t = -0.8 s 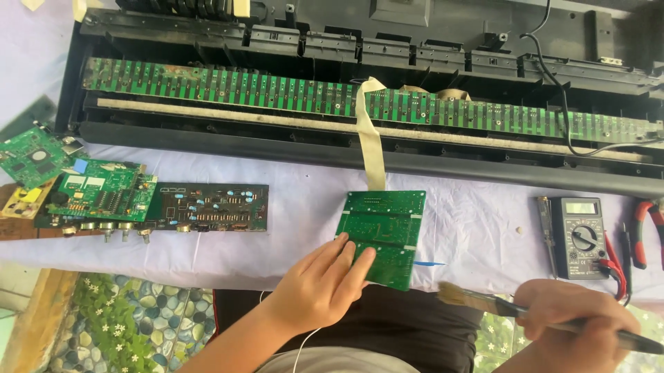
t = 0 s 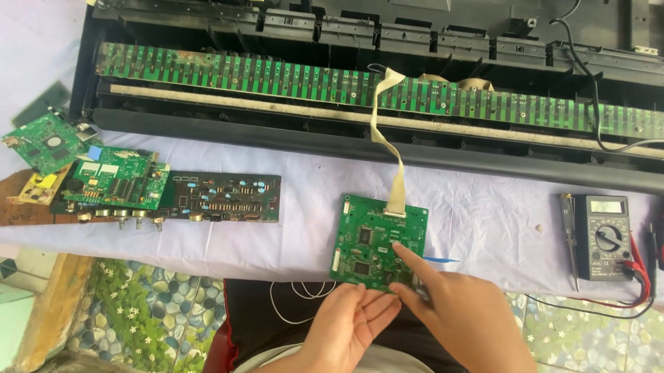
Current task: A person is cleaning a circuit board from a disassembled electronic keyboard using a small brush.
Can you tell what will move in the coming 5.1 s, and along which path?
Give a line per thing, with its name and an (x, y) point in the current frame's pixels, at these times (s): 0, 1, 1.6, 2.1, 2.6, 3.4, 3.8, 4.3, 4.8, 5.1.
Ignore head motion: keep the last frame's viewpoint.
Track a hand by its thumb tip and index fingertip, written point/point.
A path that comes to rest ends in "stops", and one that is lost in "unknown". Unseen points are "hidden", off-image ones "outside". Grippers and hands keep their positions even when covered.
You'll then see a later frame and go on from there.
small black-handled brush: hidden (447, 257) (419, 309) (385, 249) (445, 227) (442, 284) (501, 322) (596, 295) (558, 238) (556, 229)
left hand: (361, 285)/(365, 294) (369, 284)/(352, 205) (369, 280)/(351, 197) (365, 280)/(342, 189) (366, 277)/(352, 201) (371, 277)/(344, 191) stops
right hand: (398, 293)/(399, 248) (432, 282)/(420, 270) (406, 331)/(391, 329) (368, 264)/(360, 264) (438, 246)/(415, 236) (434, 307)/(423, 310) (527, 342)/(477, 334) (600, 323)/(605, 304) (555, 275)/(541, 257) (526, 266)/(539, 244)

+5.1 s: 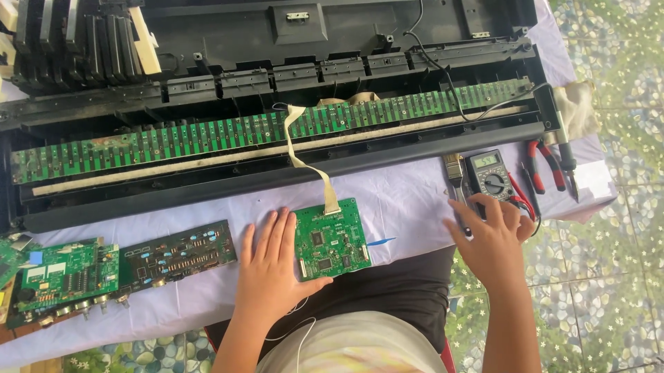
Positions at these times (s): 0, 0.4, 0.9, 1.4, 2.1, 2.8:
left hand: (332, 280)/(291, 216) (334, 278)/(292, 213) (334, 276)/(291, 211) (333, 270)/(305, 209) (331, 281)/(311, 209) (331, 269)/(308, 225)
right hand: (447, 226)/(451, 205) (450, 196)/(447, 192) (470, 235)/(472, 232) (500, 252)/(501, 253) (495, 203)/(493, 206) (533, 198)/(534, 199)

